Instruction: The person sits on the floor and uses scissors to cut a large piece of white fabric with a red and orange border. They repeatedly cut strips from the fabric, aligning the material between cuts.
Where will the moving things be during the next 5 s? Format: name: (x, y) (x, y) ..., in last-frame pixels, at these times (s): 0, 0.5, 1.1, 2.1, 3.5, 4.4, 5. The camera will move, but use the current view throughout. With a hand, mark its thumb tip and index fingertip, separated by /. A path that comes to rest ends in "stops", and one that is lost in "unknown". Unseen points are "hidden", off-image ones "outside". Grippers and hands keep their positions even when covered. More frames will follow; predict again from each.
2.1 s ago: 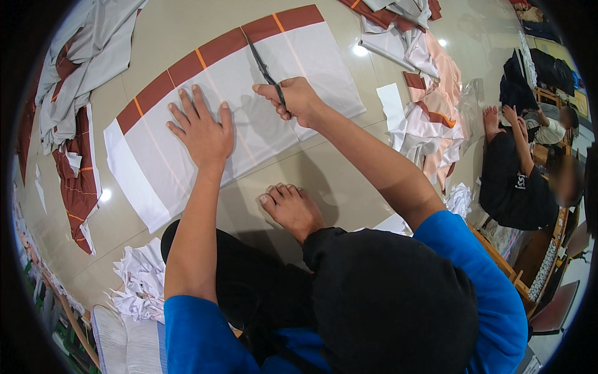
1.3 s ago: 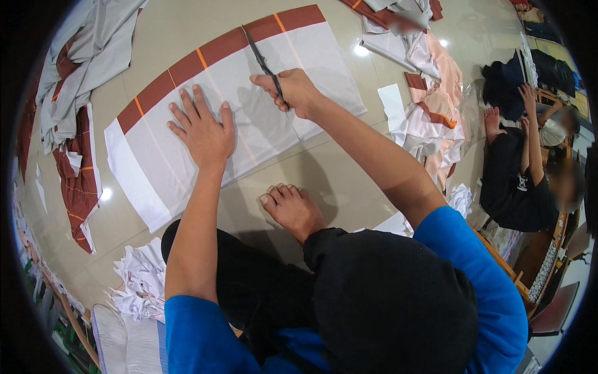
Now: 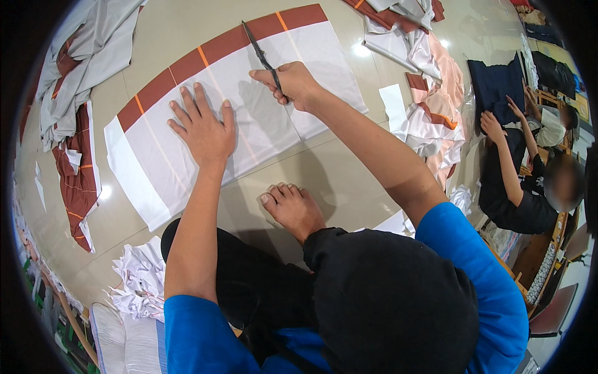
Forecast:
black-handled scissors: (261, 56) (261, 55) (318, 28) (220, 61) (331, 165) (322, 176) (311, 171)
large white fabric with red border: (201, 125) (201, 125) (201, 125) (193, 127) (249, 92) stops
right hand: (251, 77)/(269, 85) (251, 74)/(268, 84) (328, 50)/(338, 45) (246, 76)/(248, 59) (326, 181)/(332, 193) (325, 192)/(329, 206) (311, 189)/(318, 200)

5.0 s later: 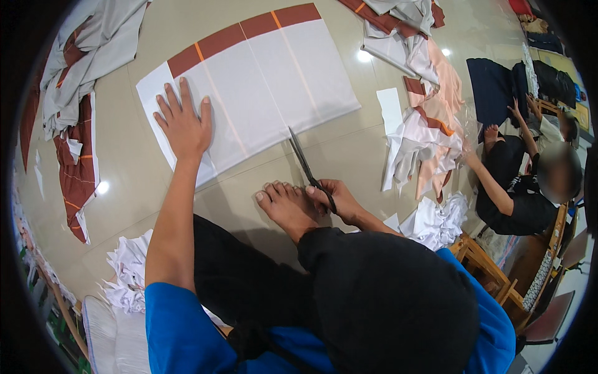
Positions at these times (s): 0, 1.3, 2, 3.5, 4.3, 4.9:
black-handled scissors: (307, 171) (306, 168) (306, 170) (302, 159) (297, 147) (294, 140)
right hand: (307, 189)/(313, 200) (302, 188)/(318, 201) (302, 190)/(318, 201) (298, 180)/(315, 192) (292, 168)/(311, 181) (288, 160)/(306, 174)

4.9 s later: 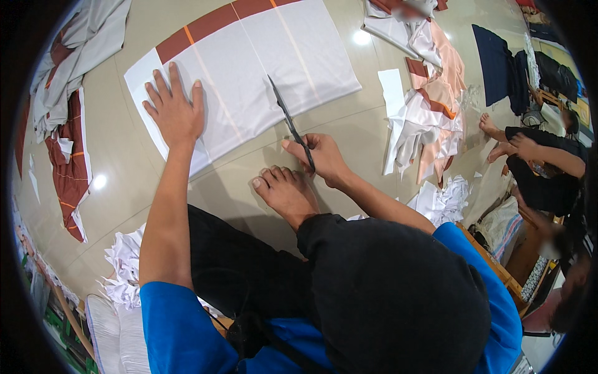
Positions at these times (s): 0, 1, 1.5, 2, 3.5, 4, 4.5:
black-handled scissors: (290, 122) (286, 113) (283, 107) (283, 107) (275, 88) (273, 85) (270, 81)
right hand: (285, 144)/(303, 158) (280, 134)/(301, 149) (277, 128)/(298, 144) (278, 129)/(299, 144) (266, 107)/(288, 120) (264, 103)/(286, 117) (260, 99)/(281, 111)

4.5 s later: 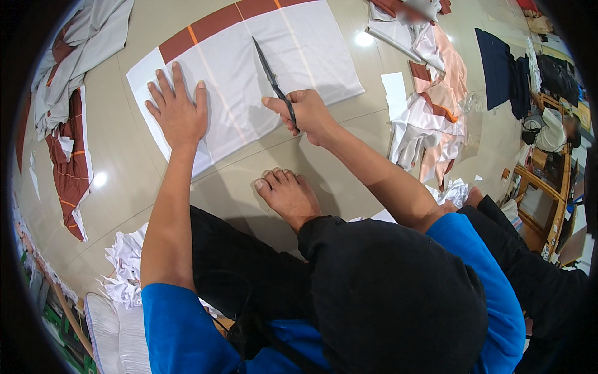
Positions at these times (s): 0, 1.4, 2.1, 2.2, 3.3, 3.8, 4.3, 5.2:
black-handled scissors: (274, 83) (266, 63) (266, 65) (267, 65) (261, 50) (259, 48) (256, 42) (253, 35)
right hand: (263, 101)/(285, 113) (256, 79)/(276, 94) (255, 85)/(276, 96) (255, 84)/(276, 95) (251, 67)/(268, 79) (249, 67)/(268, 78) (245, 58)/(262, 69) (241, 51)/(259, 63)

